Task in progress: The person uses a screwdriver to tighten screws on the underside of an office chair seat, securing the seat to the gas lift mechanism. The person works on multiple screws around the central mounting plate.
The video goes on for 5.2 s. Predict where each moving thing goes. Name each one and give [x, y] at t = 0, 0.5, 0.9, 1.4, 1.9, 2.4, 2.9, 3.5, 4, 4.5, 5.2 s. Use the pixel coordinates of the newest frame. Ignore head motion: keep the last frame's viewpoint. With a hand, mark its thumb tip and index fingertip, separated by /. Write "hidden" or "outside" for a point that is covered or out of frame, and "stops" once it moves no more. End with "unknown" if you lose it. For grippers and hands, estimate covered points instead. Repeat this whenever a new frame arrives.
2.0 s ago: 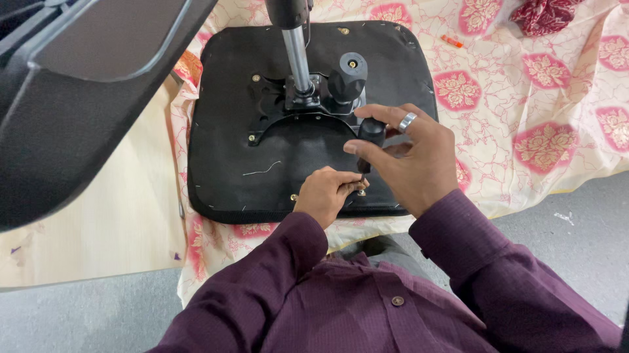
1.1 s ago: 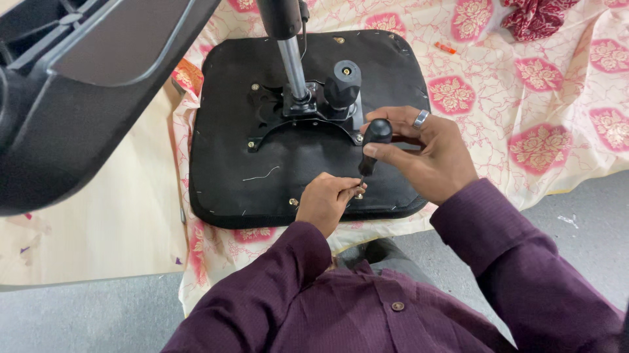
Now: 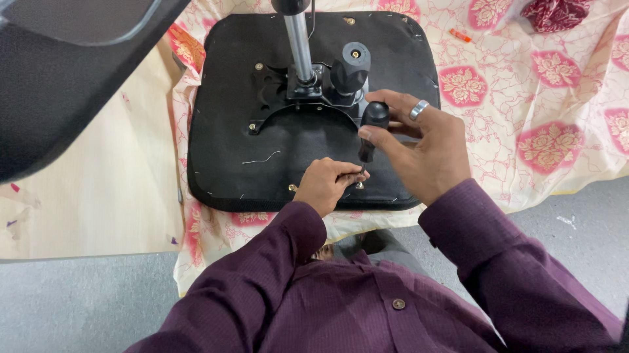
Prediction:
black-handled screwdriver: [371, 132] [379, 131] [376, 138] [363, 138] [369, 131] [377, 133] [369, 133] [356, 131] stops
right hand: [365, 132]/[368, 99] [379, 129]/[379, 97] [370, 134]/[369, 103] [362, 142]/[342, 108] [374, 128]/[362, 93] [375, 129]/[374, 99] [368, 123]/[356, 105] [334, 131]/[337, 99] [341, 136]/[337, 104] [336, 133]/[334, 98] [336, 134]/[333, 102]

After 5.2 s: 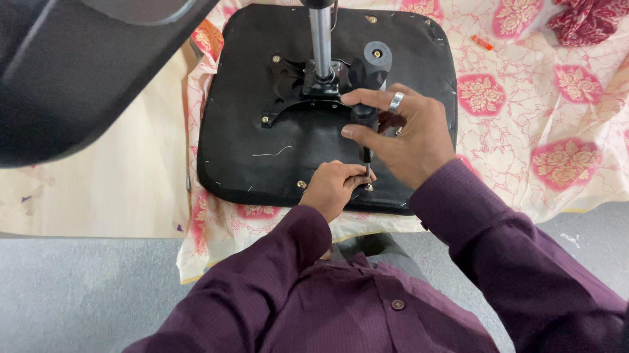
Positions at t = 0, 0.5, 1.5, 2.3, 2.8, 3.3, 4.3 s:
black-handled screwdriver: [366, 132] [368, 137] [346, 147] [394, 129] [366, 130] [401, 129] [424, 206]
left hand: [365, 176]/[370, 176] [366, 176]/[371, 176] [365, 181]/[367, 179] [374, 179]/[377, 173] [370, 177]/[375, 177] [375, 177]/[379, 177] [376, 182]/[385, 188]
right hand: [347, 135]/[347, 102] [359, 139]/[349, 106] [339, 156]/[322, 125] [383, 128]/[392, 93] [348, 134]/[348, 98] [391, 128]/[401, 100] [418, 211]/[407, 189]

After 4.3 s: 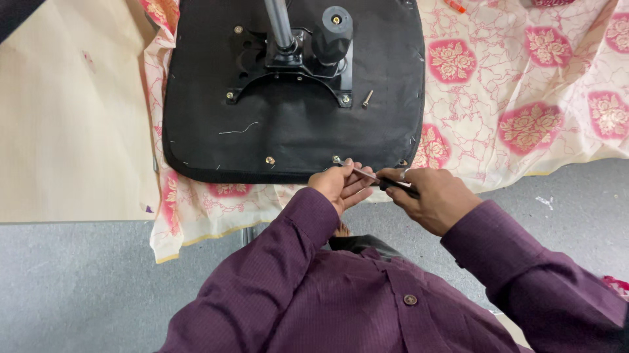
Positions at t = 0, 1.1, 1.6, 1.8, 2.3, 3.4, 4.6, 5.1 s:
black-handled screwdriver: [391, 184] [391, 189] [389, 172] [391, 176] [388, 183] [392, 188] [390, 172] [382, 170]
left hand: [348, 161]/[358, 168] [353, 164]/[368, 171] [350, 165]/[364, 168] [352, 166]/[366, 169] [354, 166]/[368, 171] [348, 168]/[366, 174] [329, 170]/[332, 170] [347, 165]/[361, 170]
right hand: [385, 190]/[375, 168] [395, 202]/[386, 179] [393, 185]/[381, 168] [395, 187]/[394, 175] [386, 195]/[378, 172] [391, 200]/[380, 183] [394, 180]/[402, 167] [381, 173]/[387, 154]

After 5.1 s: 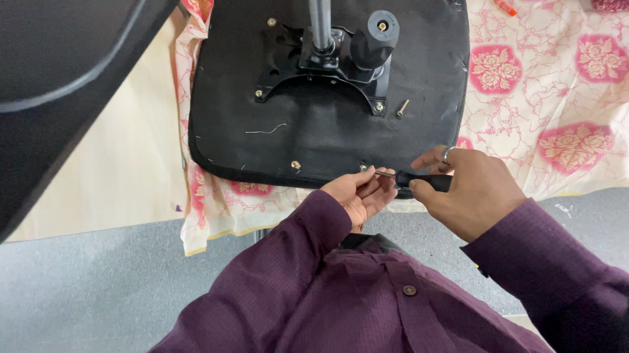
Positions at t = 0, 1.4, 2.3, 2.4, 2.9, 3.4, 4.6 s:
black-handled screwdriver: [413, 180] [398, 142] [414, 132] [413, 134] [401, 126] [388, 123] [378, 114]
left hand: [370, 167]/[385, 174] [373, 175]/[370, 169] [372, 176]/[369, 159] [371, 181]/[369, 162] [372, 178]/[368, 169] [371, 171]/[376, 163] [360, 165]/[366, 159]
right hand: [413, 184]/[419, 163] [382, 146]/[388, 116] [413, 126]/[428, 97] [407, 128]/[421, 100] [399, 130]/[406, 85] [381, 121]/[382, 77] [376, 117]/[368, 73]

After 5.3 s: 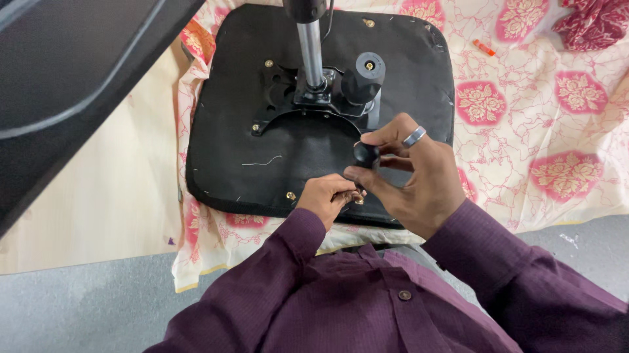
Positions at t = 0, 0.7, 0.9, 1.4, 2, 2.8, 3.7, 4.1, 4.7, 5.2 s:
black-handled screwdriver: [365, 162] [384, 155] [384, 154] [379, 155] [376, 156] [376, 154] [381, 157] [383, 153] [375, 152] [381, 156]
left hand: [355, 192]/[359, 189] [359, 193]/[366, 187] [357, 187]/[368, 182] [361, 188]/[365, 178] [361, 189]/[364, 180] [360, 191]/[364, 182] [368, 193]/[372, 187] [357, 187]/[367, 186] stops
right hand: [353, 173]/[372, 143] [391, 156]/[393, 131] [400, 155]/[391, 127] [388, 154]/[376, 126] [382, 146]/[366, 123] [378, 145]/[371, 117] [380, 144]/[378, 128] [399, 144]/[384, 126] [387, 133]/[372, 112] [378, 138]/[374, 119]

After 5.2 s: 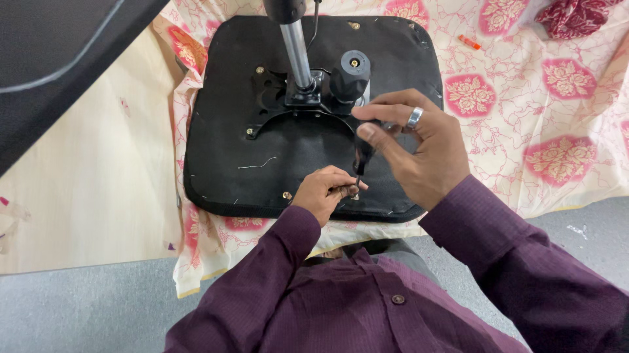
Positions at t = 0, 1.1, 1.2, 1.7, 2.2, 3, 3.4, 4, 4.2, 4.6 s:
right hand: [362, 132]/[356, 113] [363, 136]/[368, 109] [370, 132]/[370, 108] [371, 132]/[371, 108] [369, 136]/[366, 104] [366, 134]/[375, 113] [370, 136]/[368, 107] [363, 133]/[360, 111] stops

